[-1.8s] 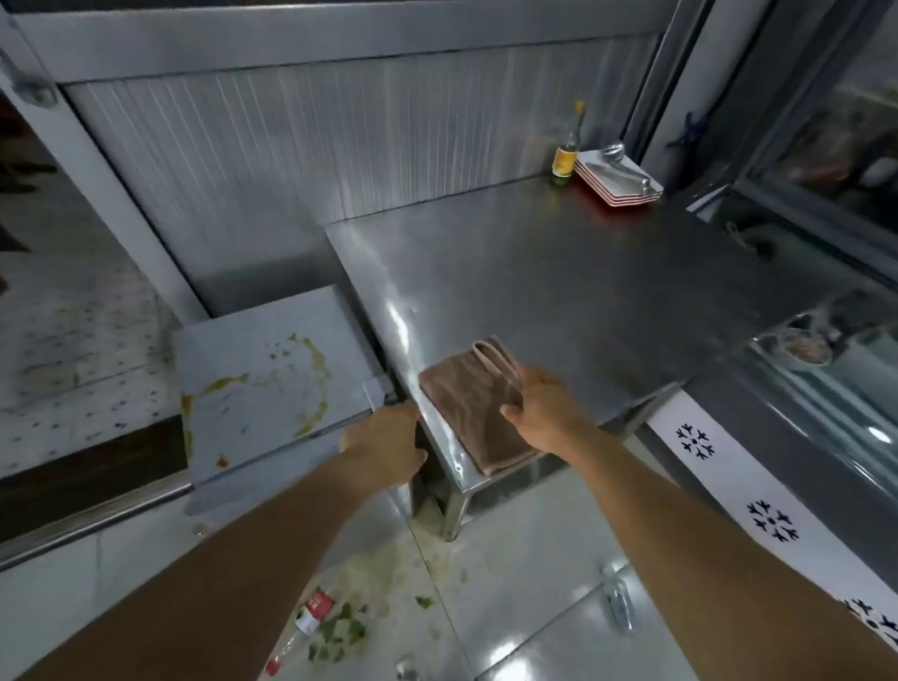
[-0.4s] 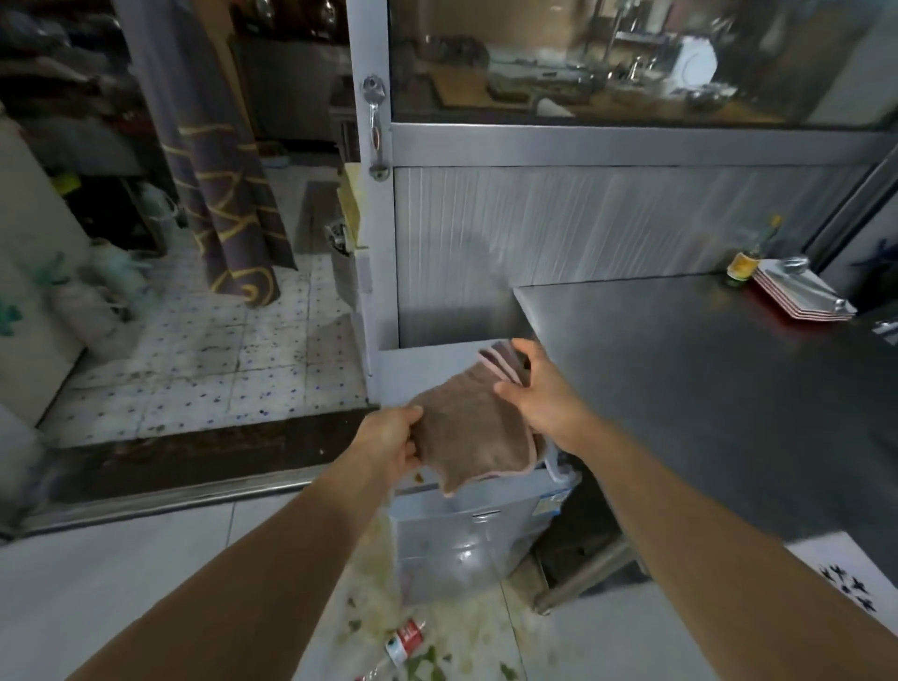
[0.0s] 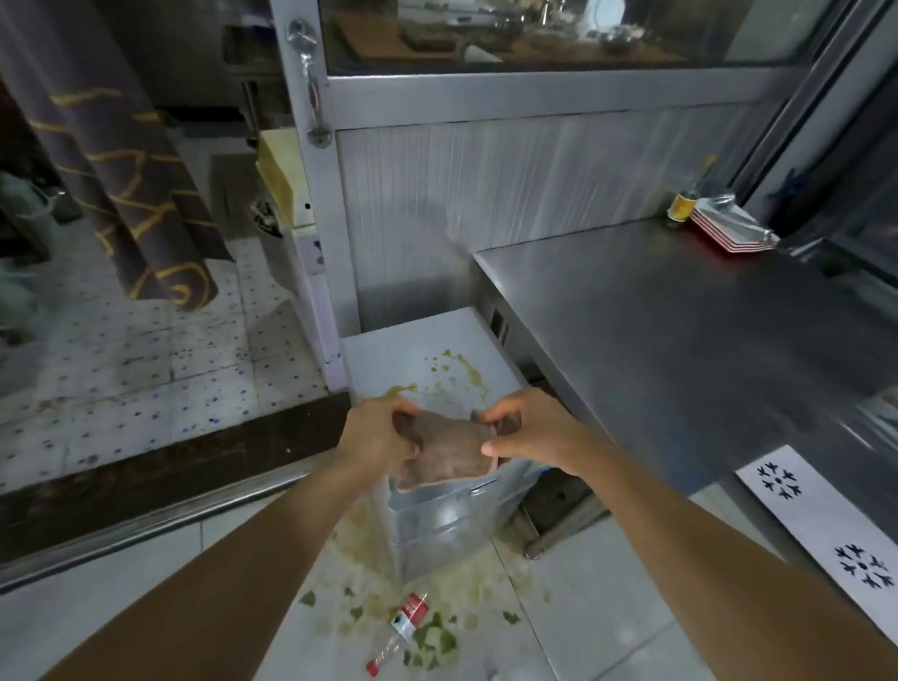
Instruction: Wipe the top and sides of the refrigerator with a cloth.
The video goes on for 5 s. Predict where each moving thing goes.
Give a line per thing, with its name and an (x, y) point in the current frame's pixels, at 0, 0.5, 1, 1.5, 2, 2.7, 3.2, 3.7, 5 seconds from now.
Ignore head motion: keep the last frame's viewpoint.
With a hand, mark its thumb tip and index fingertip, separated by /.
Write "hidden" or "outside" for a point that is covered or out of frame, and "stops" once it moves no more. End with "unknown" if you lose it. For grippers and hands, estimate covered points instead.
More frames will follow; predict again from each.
brown cloth: (446, 449) (502, 404) (488, 390) (475, 349) (449, 310) (353, 340) (373, 345) (479, 368) (383, 382)
left hand: (412, 448)/(423, 412) (480, 369)/(467, 357) (434, 361)/(436, 335) (411, 343)/(418, 325) (414, 343)/(420, 323) (329, 356)/(332, 336) (342, 351)/(349, 330) (403, 357)/(421, 331) (357, 375)/(376, 351)
right hand: (482, 451)/(479, 429) (529, 393)/(526, 379) (490, 397)/(489, 360) (464, 351)/(481, 332) (448, 315)/(451, 300) (358, 348)/(353, 332) (379, 357)/(371, 341) (479, 377)/(485, 362) (377, 403)/(388, 380)

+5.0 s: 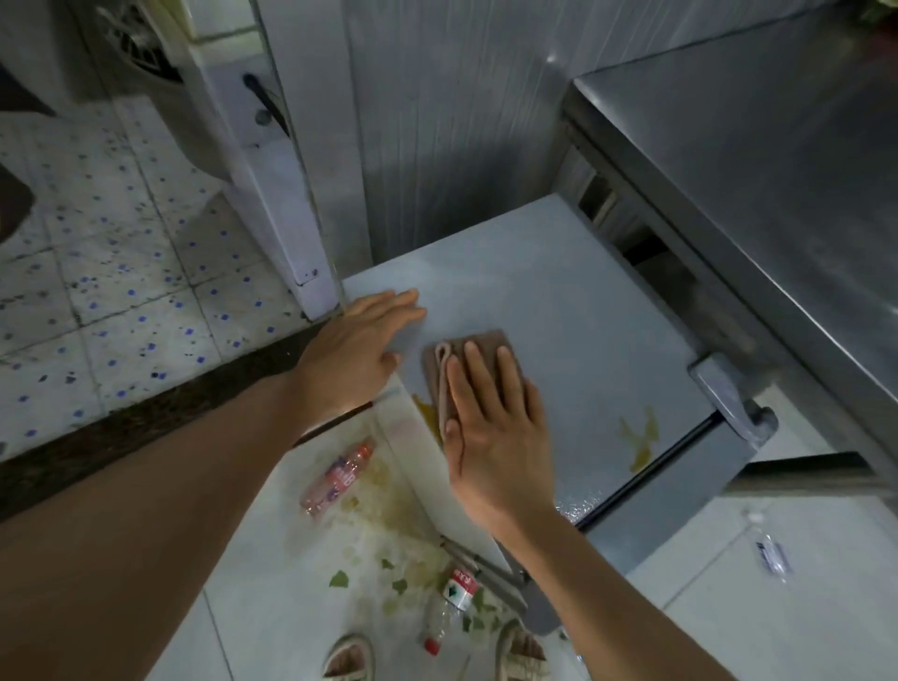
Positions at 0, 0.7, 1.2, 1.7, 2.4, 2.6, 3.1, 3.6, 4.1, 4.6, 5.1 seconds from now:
brown cloth: (456, 368) (418, 358) (629, 350) (666, 384) (677, 373) (699, 394) (679, 383) (632, 445) (635, 477) (531, 494) (480, 476)
left hand: (395, 349)/(423, 300) (356, 361)/(378, 283) (451, 379)/(456, 328) (575, 397)/(592, 347) (591, 402)/(578, 358) (584, 403)/(574, 358) (524, 436)/(539, 390) (502, 462)/(508, 412) (495, 456)/(509, 408) (440, 468)/(476, 418) (421, 443)/(449, 375)
right hand: (455, 414)/(460, 360) (418, 422)/(412, 356) (633, 369)/(643, 324) (659, 405)/(682, 361) (684, 408)/(687, 349) (707, 432)/(698, 389) (688, 417)/(687, 367) (648, 488)/(644, 434) (656, 501)/(649, 456) (536, 542)/(553, 479) (503, 549)/(478, 467)

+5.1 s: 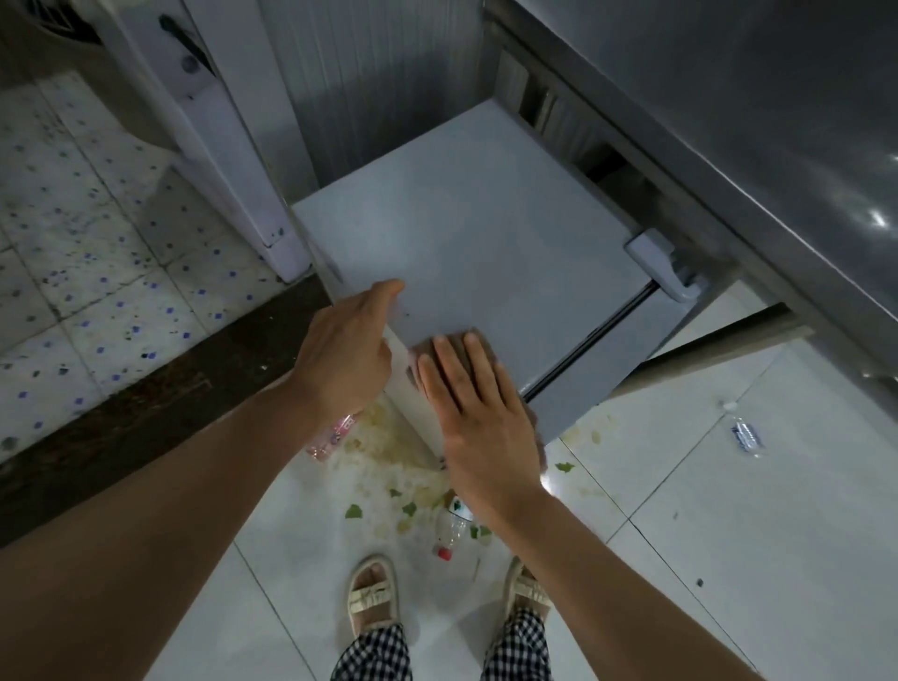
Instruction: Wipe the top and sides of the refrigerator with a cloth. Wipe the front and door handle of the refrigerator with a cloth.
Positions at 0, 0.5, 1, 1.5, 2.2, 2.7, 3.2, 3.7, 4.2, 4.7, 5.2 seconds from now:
brown cloth: (435, 358) (418, 334) (300, 233) (405, 196) (524, 187) (529, 299) (614, 322) (575, 358) (503, 438) (627, 327) (628, 338)
left hand: (380, 339)/(396, 275) (332, 303)/(342, 248) (260, 247)/(268, 195) (328, 225)/(340, 179) (377, 222)/(391, 182) (450, 321)/(466, 273) (486, 386)/(503, 336) (469, 447)/(470, 386) (481, 492)/(486, 424) (544, 475)/(549, 421) (538, 440)/(536, 416)
right hand: (461, 414)/(434, 353) (431, 401)/(413, 337) (323, 274)/(293, 209) (391, 166)/(388, 146) (527, 146)/(535, 123) (528, 299)/(541, 261) (621, 313)/(622, 269) (577, 366)/(572, 309) (551, 448)/(510, 407) (644, 352)/(638, 292) (646, 345)/(636, 303)

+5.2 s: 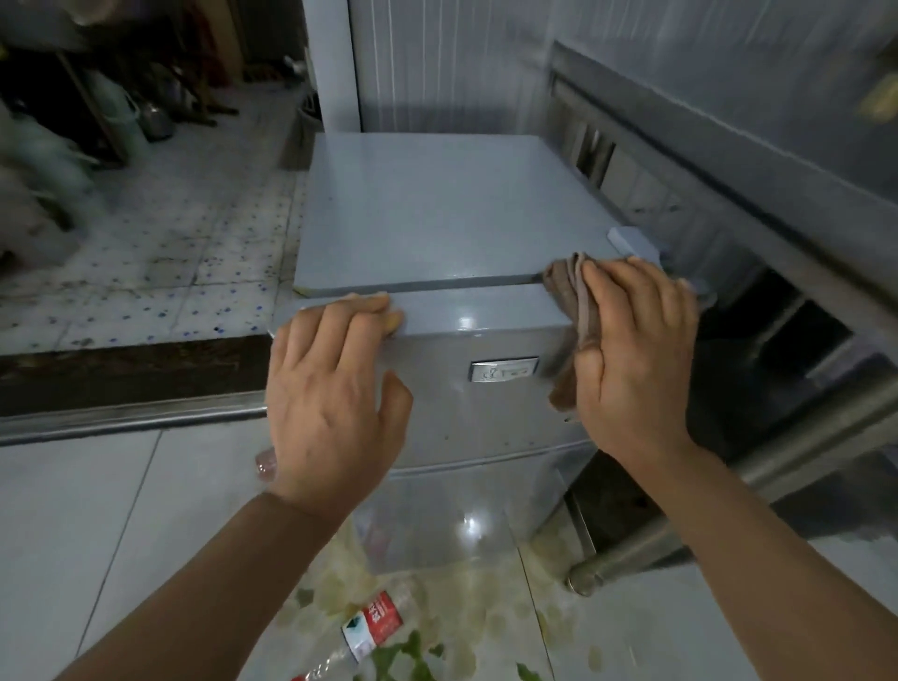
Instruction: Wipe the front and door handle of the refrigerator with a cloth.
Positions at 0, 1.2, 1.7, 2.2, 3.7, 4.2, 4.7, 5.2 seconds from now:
brown cloth: (572, 316) (583, 442) (594, 363) (424, 388) (388, 436) (437, 394) (467, 416) (605, 409)
left hand: (383, 372)/(386, 320) (429, 381)/(439, 313) (329, 380)/(343, 312) (327, 384)/(334, 319) (333, 450)/(303, 398) (360, 436)/(310, 392) (356, 443)/(308, 400) (356, 449)/(326, 424)
right hand: (595, 329)/(592, 267) (578, 439)/(632, 409) (622, 341)/(670, 297) (447, 392)/(431, 352) (410, 459)/(380, 439) (451, 414)/(445, 385) (456, 446)/(483, 404) (593, 420)/(641, 395)

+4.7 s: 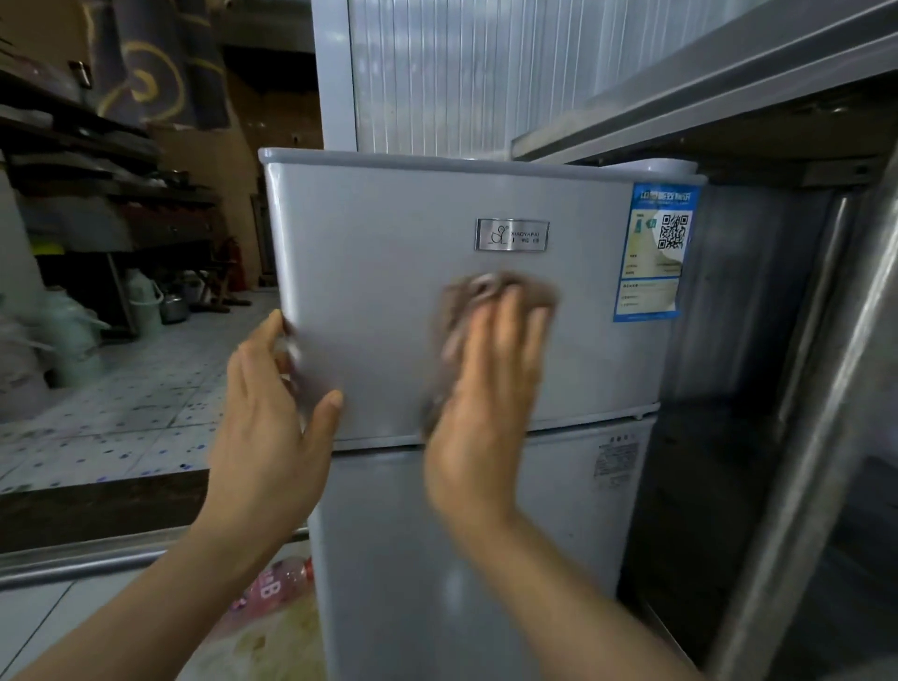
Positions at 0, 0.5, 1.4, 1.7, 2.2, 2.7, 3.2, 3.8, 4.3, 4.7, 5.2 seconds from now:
brown cloth: (477, 323) (636, 354) (549, 429) (374, 461) (391, 450) (325, 508) (374, 455) (546, 476) (622, 493) (430, 566) (620, 542)
left hand: (340, 392)/(287, 319) (339, 410)/(303, 375) (314, 441)/(306, 429) (309, 449)/(307, 421) (257, 501)/(268, 436) (239, 536)/(247, 465) (304, 543)/(310, 490) (338, 526)/(311, 509) (337, 523)/(309, 507) (336, 584)/(319, 560) (341, 586)/(323, 573)
right hand: (467, 377)/(493, 299) (626, 374)/(671, 320) (540, 445)/(556, 415) (381, 469)/(373, 442) (397, 467)/(394, 427) (324, 555)/(296, 540) (389, 463)/(363, 432) (540, 504)/(552, 451) (600, 513)/(642, 465) (431, 586)/(434, 552) (613, 551)/(642, 511)

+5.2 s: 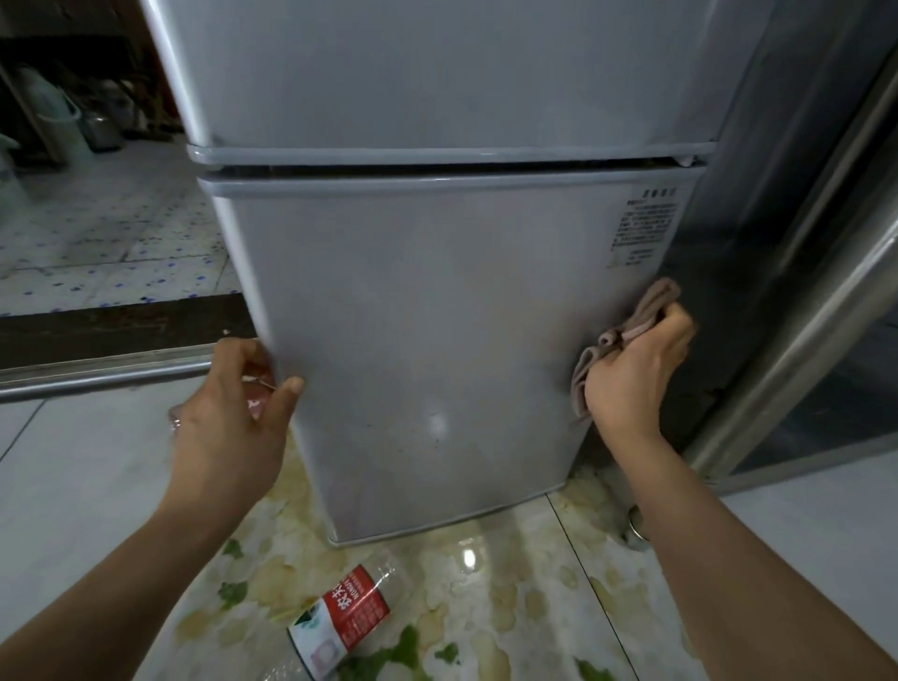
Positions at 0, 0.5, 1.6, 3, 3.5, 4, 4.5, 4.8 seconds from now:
brown cloth: (622, 337) (408, 415) (285, 337) (429, 398) (460, 438) (523, 429) (564, 390) (587, 372)
left hand: (300, 371)/(278, 358) (297, 369)/(273, 358) (229, 479)/(238, 428) (323, 443)/(300, 421) (325, 443)/(300, 417) (322, 446)/(295, 417) (408, 429)/(455, 389) (406, 418)/(465, 383)
right hand: (613, 346)/(654, 303) (393, 442)/(413, 397) (299, 367)/(248, 335) (441, 403)/(430, 384) (465, 467)/(455, 454) (515, 481)/(522, 428) (535, 422)/(578, 384) (586, 395)/(619, 353)

